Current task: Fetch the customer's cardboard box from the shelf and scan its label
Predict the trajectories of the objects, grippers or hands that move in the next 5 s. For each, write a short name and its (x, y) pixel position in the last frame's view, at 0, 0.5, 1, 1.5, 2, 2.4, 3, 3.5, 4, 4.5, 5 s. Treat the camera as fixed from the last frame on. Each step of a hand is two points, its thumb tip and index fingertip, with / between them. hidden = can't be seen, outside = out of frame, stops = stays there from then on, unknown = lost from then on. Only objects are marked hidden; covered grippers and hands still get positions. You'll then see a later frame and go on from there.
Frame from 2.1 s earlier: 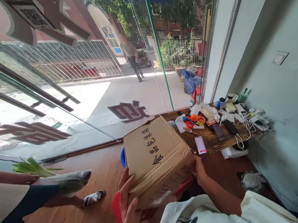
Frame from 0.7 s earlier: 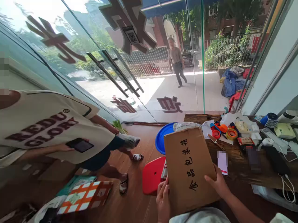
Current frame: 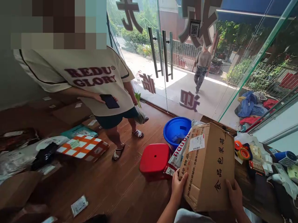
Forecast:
brown cardboard box: (209, 166) (194, 154) (200, 160) (198, 161) (198, 157) (199, 155) (196, 158) stops
smartphone with lit screen: (230, 176) (230, 176) (230, 176) (230, 176) (230, 176) (232, 171) (237, 175) (213, 168) stops
left hand: (185, 172)/(181, 169) (190, 180)/(178, 172) (199, 192)/(195, 185) (191, 165)/(190, 151) (189, 164)/(187, 150) (188, 163)/(188, 150) (190, 166)/(189, 151) stops
right hand: (225, 179)/(227, 180) (210, 153)/(206, 153) (211, 164)/(221, 152) (226, 164)/(231, 157) (220, 177)/(232, 182) (224, 177)/(232, 176) (257, 188)/(223, 162) (221, 171)/(213, 158) (218, 170)/(213, 157) stops

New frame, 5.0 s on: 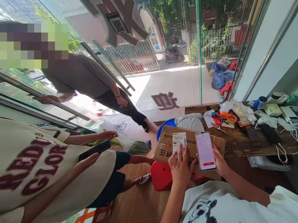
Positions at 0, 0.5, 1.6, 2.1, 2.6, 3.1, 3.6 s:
smartphone with lit screen: (205, 151) (208, 149) (209, 149) (212, 154) (214, 155) (216, 155) (213, 155)
left hand: (191, 158)/(185, 148) (192, 158)/(186, 147) (190, 157)/(185, 148) (194, 146)/(194, 135) (195, 148)/(194, 138) (200, 151)/(199, 149) (195, 153)/(195, 150)
right hand: (212, 149)/(206, 140) (212, 149)/(206, 140) (207, 163)/(204, 142) (210, 150)/(205, 139) (210, 149)/(204, 142) stops

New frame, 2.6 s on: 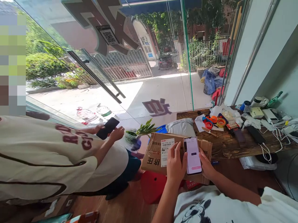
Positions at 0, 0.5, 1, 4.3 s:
smartphone with lit screen: (193, 155) (193, 156) (192, 156) (186, 163)
left hand: (183, 152)/(182, 142) (189, 155)/(188, 153) (183, 157)/(184, 154) (171, 153)/(179, 153)
right hand: (198, 152)/(193, 147) (199, 151)/(192, 146) (200, 151)/(193, 145) (191, 156)/(185, 149)

